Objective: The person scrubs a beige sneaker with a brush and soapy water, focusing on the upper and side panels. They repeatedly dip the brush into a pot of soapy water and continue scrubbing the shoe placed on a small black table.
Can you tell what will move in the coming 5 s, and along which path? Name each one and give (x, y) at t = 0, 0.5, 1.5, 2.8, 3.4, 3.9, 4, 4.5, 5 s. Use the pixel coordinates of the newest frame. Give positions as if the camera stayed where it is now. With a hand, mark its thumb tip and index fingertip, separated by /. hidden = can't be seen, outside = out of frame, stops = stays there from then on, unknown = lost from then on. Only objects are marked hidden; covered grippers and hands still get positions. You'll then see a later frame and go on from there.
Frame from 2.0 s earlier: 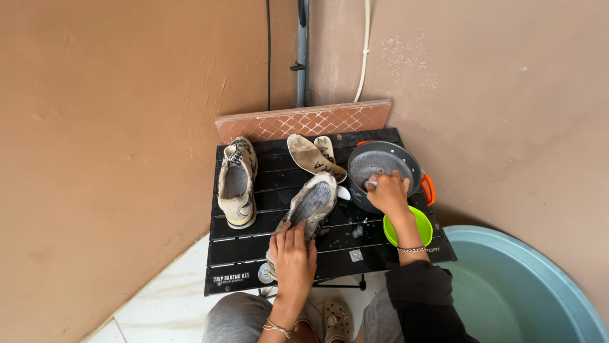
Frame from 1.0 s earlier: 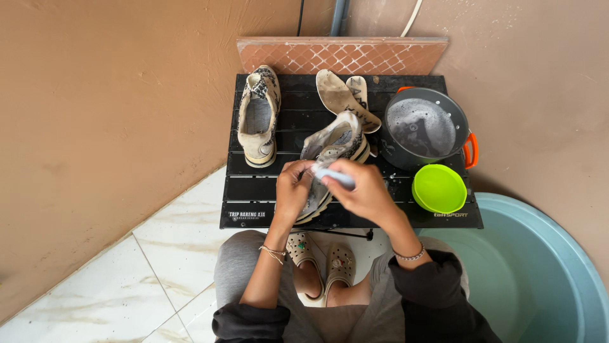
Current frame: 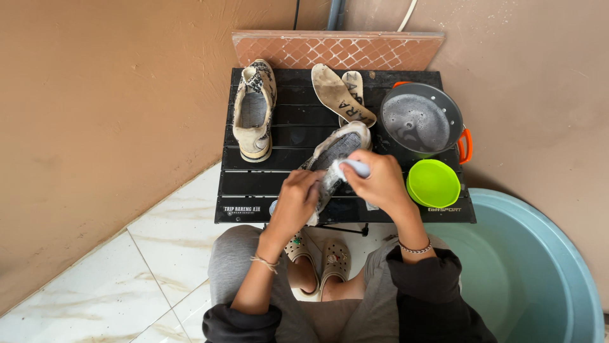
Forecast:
pale blue scrub brush: (350, 169) (362, 161) (368, 151) (342, 170) (330, 173) (336, 173) (332, 171) (341, 172) (338, 174)
left hand: (315, 186)/(327, 178) (305, 222)/(303, 183) (336, 208)/(326, 167) (306, 183)/(316, 167) (312, 187)/(323, 155) stops
right hand: (345, 168)/(348, 168) (354, 158)/(358, 160) (351, 164)/(365, 174) (331, 167)/(343, 181) (321, 171)/(338, 180) (326, 169)/(341, 186) (320, 170)/(331, 189) (330, 170)/(339, 186) (327, 174)/(343, 184)

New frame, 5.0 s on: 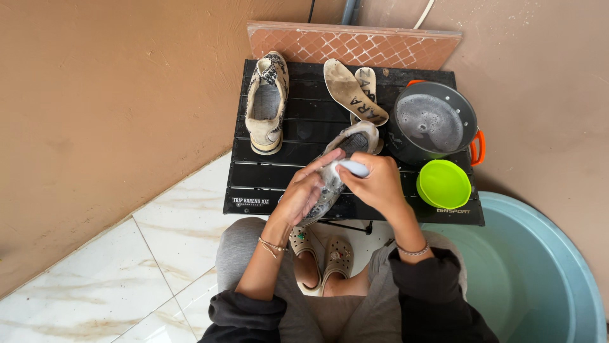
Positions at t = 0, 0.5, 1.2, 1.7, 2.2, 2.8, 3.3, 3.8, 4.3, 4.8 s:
pale blue scrub brush: (350, 169) (342, 178) (340, 175) (347, 167) (365, 158) (334, 168) (337, 171) (326, 184) (328, 174) (336, 179)
left hand: (322, 184)/(337, 150) (320, 188)/(337, 152) (325, 188)/(334, 148) (321, 187)/(332, 148) (337, 182)/(336, 152) (309, 161)/(320, 155) (314, 163)/(323, 157) (309, 157)/(330, 151) (306, 156)/(331, 149) (304, 158)/(329, 147)
right hand: (338, 168)/(354, 178) (336, 182)/(343, 190) (328, 176)/(342, 191) (336, 168)/(350, 179) (356, 153)/(366, 168) (327, 163)/(340, 177) (326, 172)/(336, 181) (317, 187)/(331, 193) (316, 173)/(326, 187) (329, 182)/(344, 191)

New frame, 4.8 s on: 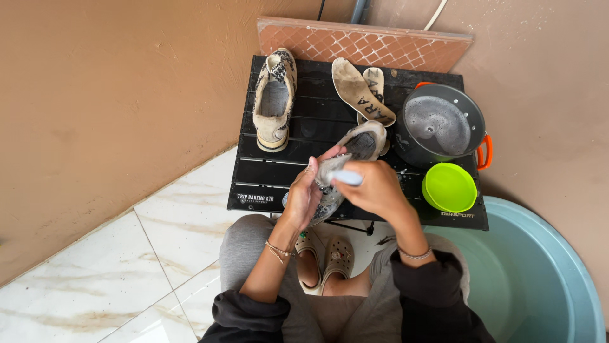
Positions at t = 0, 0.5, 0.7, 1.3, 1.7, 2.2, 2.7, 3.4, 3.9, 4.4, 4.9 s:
pale blue scrub brush: (344, 177) (335, 179) (351, 160) (349, 163) (357, 161) (357, 163) (383, 151) (383, 170) (364, 173) (372, 167) (367, 174)
left hand: (312, 155)/(337, 145) (310, 156)/(332, 141) (309, 157)/(331, 142) (310, 157)/(332, 143) (314, 157)/(330, 139) (331, 160)/(338, 144) (340, 157)/(338, 156) (340, 162)/(335, 169) (344, 163)/(344, 160) (348, 176)/(348, 159) (352, 180)/(353, 159)
right hand: (336, 180)/(352, 190) (319, 177)/(333, 189) (341, 158)/(355, 174) (340, 166)/(347, 175) (344, 166)/(349, 164) (351, 180)/(352, 178) (379, 161)/(380, 158) (378, 171)/(384, 175) (358, 169)/(367, 176) (365, 158)/(372, 167) (362, 156)/(366, 160)

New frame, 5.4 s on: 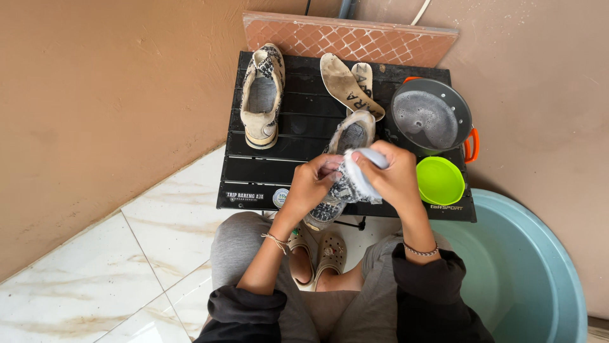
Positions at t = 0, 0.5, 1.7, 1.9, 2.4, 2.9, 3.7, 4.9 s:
pale blue scrub brush: (364, 170) (353, 181) (380, 151) (382, 169) (349, 182) (332, 198) (346, 179) (339, 189)
left hand: (342, 175)/(346, 159) (341, 163)/(342, 152) (336, 164)/(343, 153) (320, 181)/(330, 185) (317, 209)/(316, 202) (320, 209)/(323, 202) (316, 186)/(324, 181) (319, 192)/(311, 194)
right hand: (357, 154)/(363, 159) (345, 176)/(350, 179) (368, 151)/(377, 153) (373, 157)/(379, 161) (342, 180)/(350, 186) (323, 192)/(326, 197) (341, 180)/(348, 181) (330, 183)/(340, 185)

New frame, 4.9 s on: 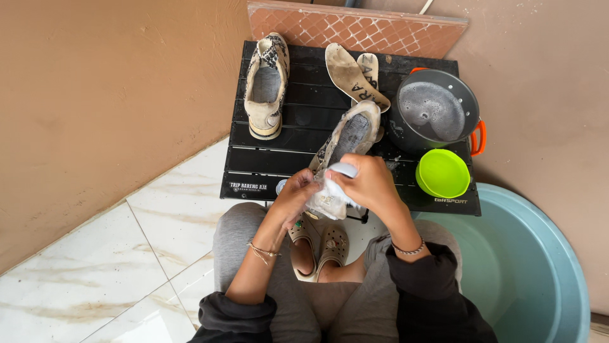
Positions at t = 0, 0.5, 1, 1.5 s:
pale blue scrub brush: (341, 180) (338, 182) (335, 178) (326, 189)
right hand: (332, 174)/(342, 176) (328, 176)/(334, 181) (327, 171)/(335, 174) (318, 198)/(326, 195)

